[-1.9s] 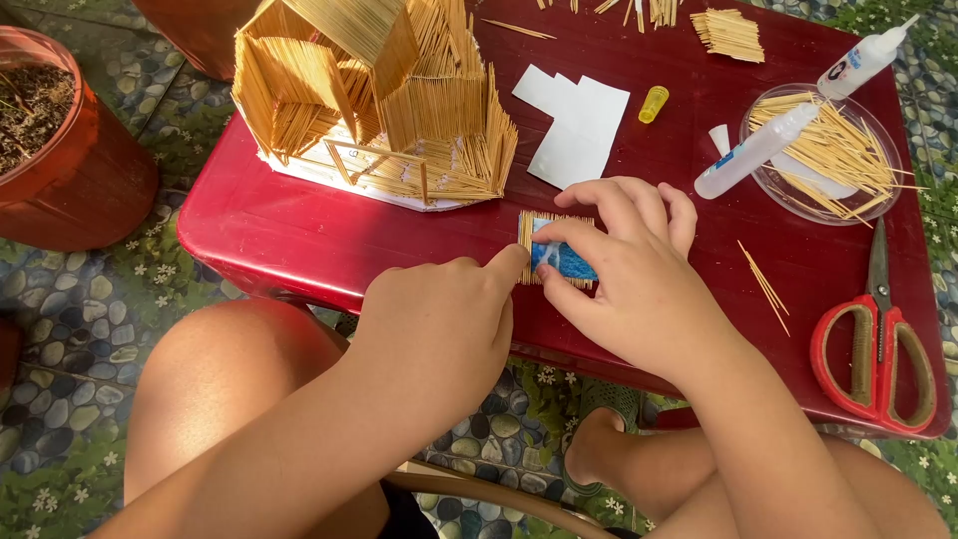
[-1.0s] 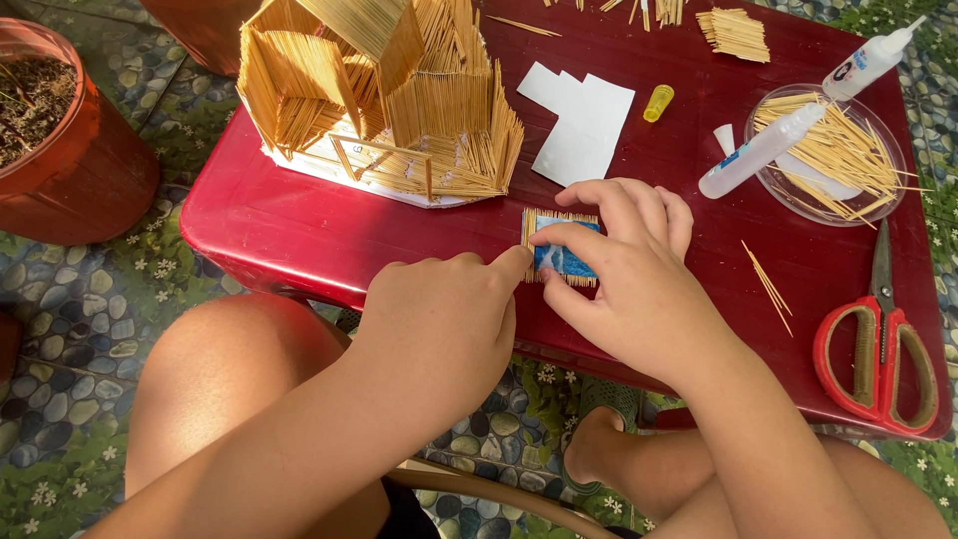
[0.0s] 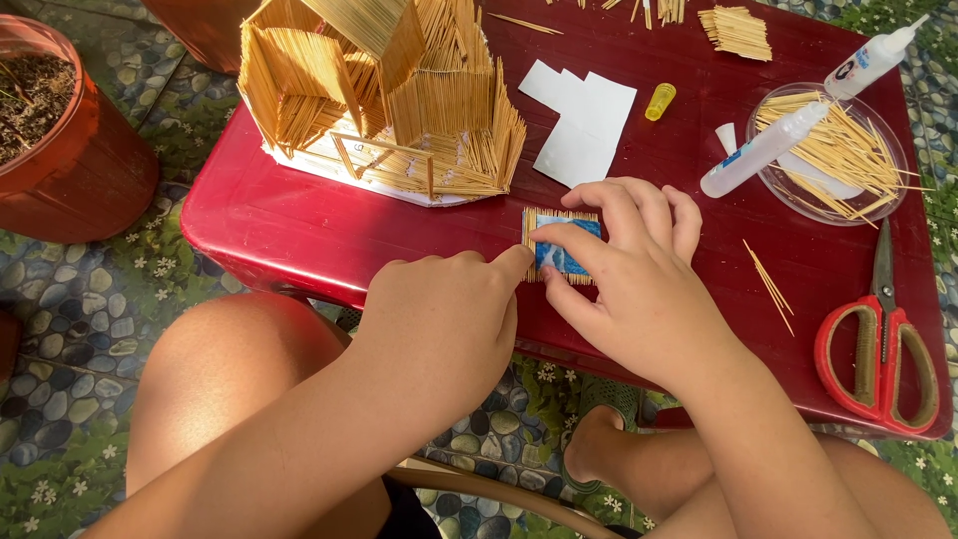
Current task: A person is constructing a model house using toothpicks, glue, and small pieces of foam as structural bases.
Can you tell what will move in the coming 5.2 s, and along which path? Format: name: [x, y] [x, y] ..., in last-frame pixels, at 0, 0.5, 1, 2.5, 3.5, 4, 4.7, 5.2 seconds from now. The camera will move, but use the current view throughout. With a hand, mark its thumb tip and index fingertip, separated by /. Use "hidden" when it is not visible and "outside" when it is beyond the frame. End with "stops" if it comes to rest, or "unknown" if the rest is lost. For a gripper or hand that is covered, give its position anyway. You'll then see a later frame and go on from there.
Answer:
left hand: [503, 287]/[511, 269] [501, 288]/[511, 266] [505, 288]/[513, 266] [505, 282]/[516, 256] [516, 515]/[509, 508] [601, 459]/[591, 480] [530, 464]/[520, 464] [559, 484]/[547, 468]
right hand: [551, 269]/[540, 249] [547, 266]/[538, 244] [547, 260]/[533, 243] [573, 264]/[542, 244] [712, 226]/[720, 226] [892, 208]/[862, 254] [800, 288]/[777, 283] [788, 278]/[769, 260]

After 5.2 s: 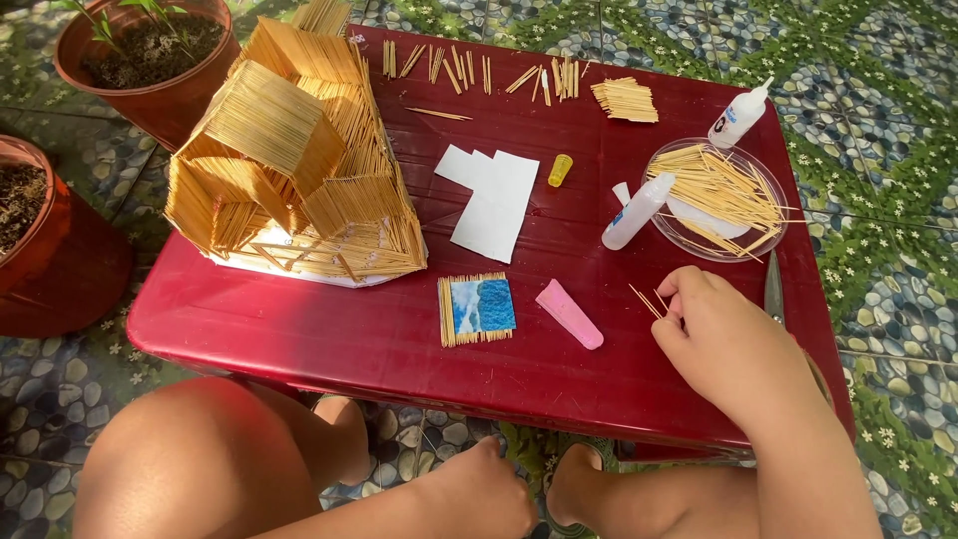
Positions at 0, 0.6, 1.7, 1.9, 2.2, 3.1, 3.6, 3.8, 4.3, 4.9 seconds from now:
pink foam sanding block: [569, 313] [569, 313] [569, 313] [569, 313] [569, 313] [569, 313] [559, 288] [549, 293] [523, 313] [525, 288]
single wooden toothpick: hidden hidden [663, 290] [659, 279] [587, 314] [490, 344] [505, 333] [501, 339] [488, 346] [494, 330]
left hand: [511, 534]/[501, 518] [517, 534]/[506, 517] outside outside [503, 338]/[540, 339] [495, 325]/[517, 335] [502, 329]/[523, 338] [502, 331]/[517, 344] [497, 331]/[508, 341] [492, 332]/[503, 346]
right hand: [674, 319]/[663, 301] [654, 309]/[655, 312] [682, 299]/[676, 321] [665, 302]/[658, 306] [585, 327]/[591, 307] [563, 336]/[580, 287] [586, 304]/[566, 287] [573, 315]/[562, 296] [552, 341]/[543, 312] [545, 335]/[542, 301]

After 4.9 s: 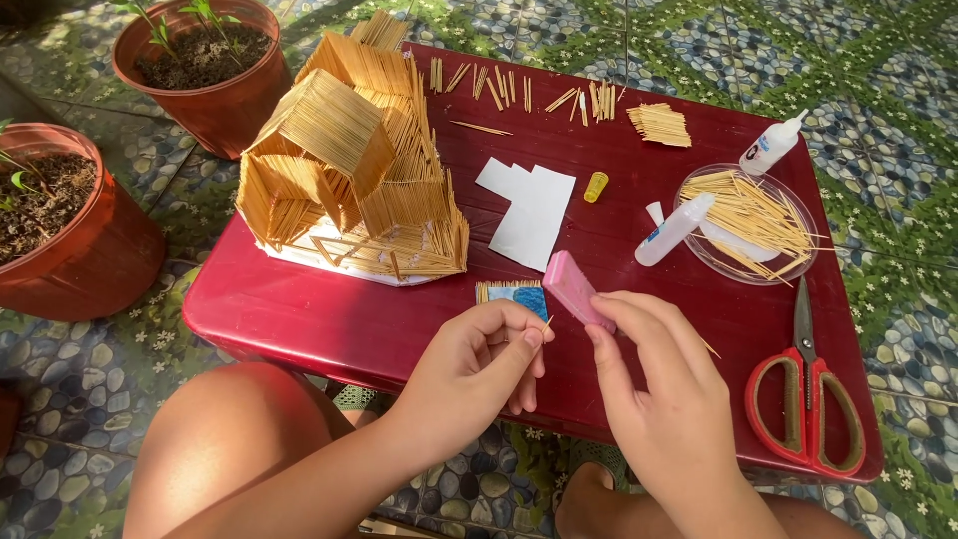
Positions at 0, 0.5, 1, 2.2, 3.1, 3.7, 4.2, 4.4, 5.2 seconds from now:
pink foam sanding block: [576, 292] [547, 325] [572, 297] [570, 295] [561, 299] [550, 312] [575, 294] [576, 285] [575, 297]
left hand: [540, 333]/[550, 347] [540, 338]/[537, 365] [542, 337]/[546, 353] [535, 329]/[550, 346] stops
right hand: [593, 338]/[591, 306] [571, 363]/[565, 321] [589, 339]/[585, 303] [586, 335]/[580, 290] [586, 331]/[579, 287] [576, 343]/[572, 300] [595, 331]/[594, 287] [599, 327]/[585, 289] [595, 336]/[590, 297]

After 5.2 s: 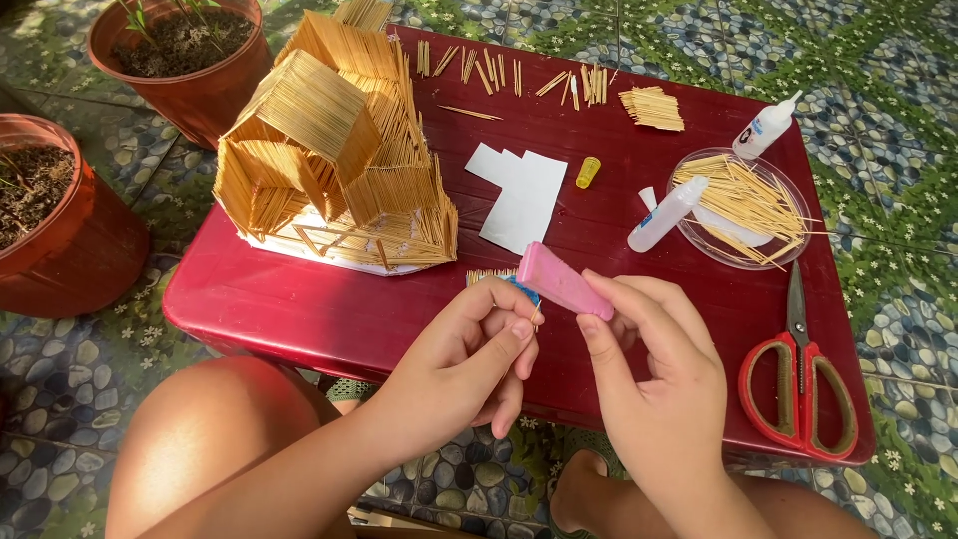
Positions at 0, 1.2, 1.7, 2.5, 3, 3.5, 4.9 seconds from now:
pink foam sanding block: [563, 283] [564, 285] [539, 311] [559, 302] [600, 268] stops
single wooden toothpick: [533, 314] [536, 318] [535, 320] [534, 324] [523, 330] [536, 322] [555, 342]
left hand: [529, 326]/[536, 331] [532, 332]/[541, 335] [538, 335]/[546, 348] [530, 335]/[542, 341] [529, 323]/[527, 327] [517, 313]/[506, 320] [553, 367]/[554, 356]
right hand: [584, 323]/[578, 283] [594, 325]/[593, 281] [576, 345]/[568, 298] [586, 333]/[582, 289] [608, 314]/[605, 280] [598, 320]/[579, 296] [599, 316]/[573, 314]

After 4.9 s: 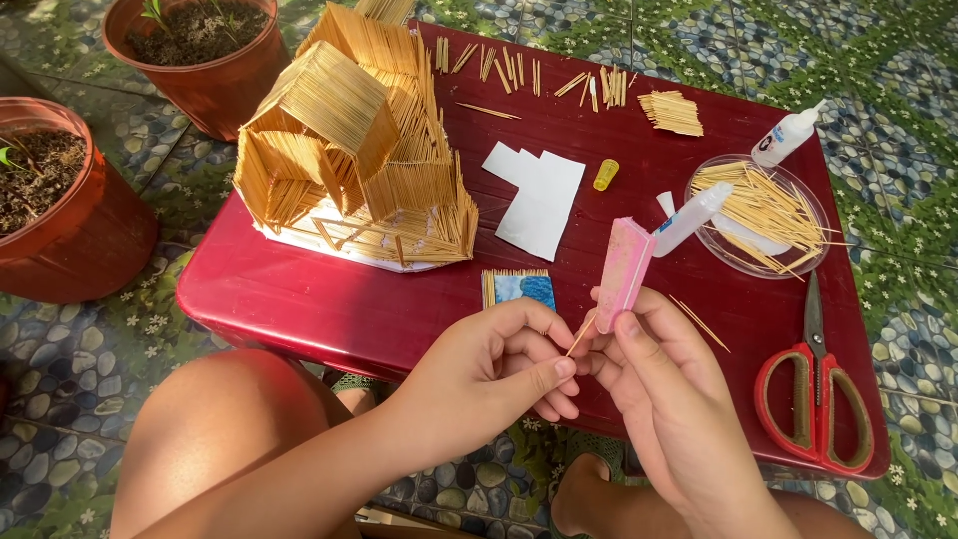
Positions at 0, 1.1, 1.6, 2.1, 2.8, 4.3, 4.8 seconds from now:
pink foam sanding block: [623, 273] [574, 299] [606, 272] [571, 297] [610, 272] [590, 277] [567, 306]
single wooden toothpick: [576, 343] [561, 335] [566, 326] [558, 330] [573, 330] [555, 324] [550, 334]
left hand: [574, 368]/[575, 356] [555, 351]/[563, 345] [558, 352]/[566, 349] [557, 348]/[564, 345] [564, 352]/[576, 352] [548, 338]/[562, 350] [546, 342]/[562, 348]
right hand: [622, 318]/[595, 315] [597, 333]/[593, 302] [631, 307]/[594, 328] [599, 331]/[586, 299] [629, 319]/[613, 291] [611, 316]/[603, 294] [605, 332]/[591, 303]

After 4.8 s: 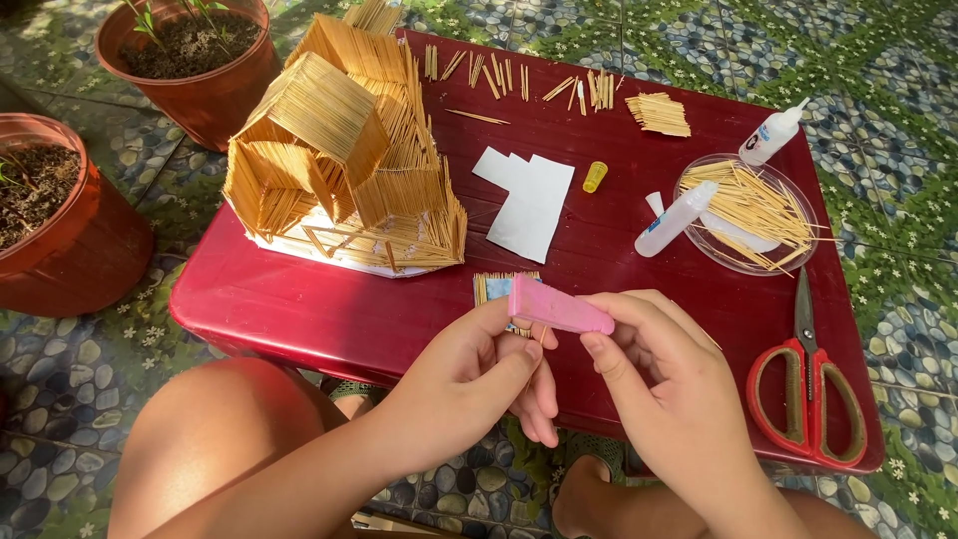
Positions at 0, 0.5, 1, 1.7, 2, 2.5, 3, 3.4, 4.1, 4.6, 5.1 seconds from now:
pink foam sanding block: [557, 307] [582, 276] [568, 300] [551, 307] [556, 305] [570, 288] [551, 305] [554, 298] [568, 284] [567, 287] [543, 306]
right hand: [595, 333]/[581, 304] [606, 315]/[597, 289] [596, 332]/[581, 303] [586, 335]/[573, 306] [589, 336]/[576, 306] [595, 329]/[582, 302] [585, 335]/[573, 304] [582, 331]/[573, 304] [587, 325]/[584, 300] [587, 331]/[580, 307] [577, 338]/[564, 309]

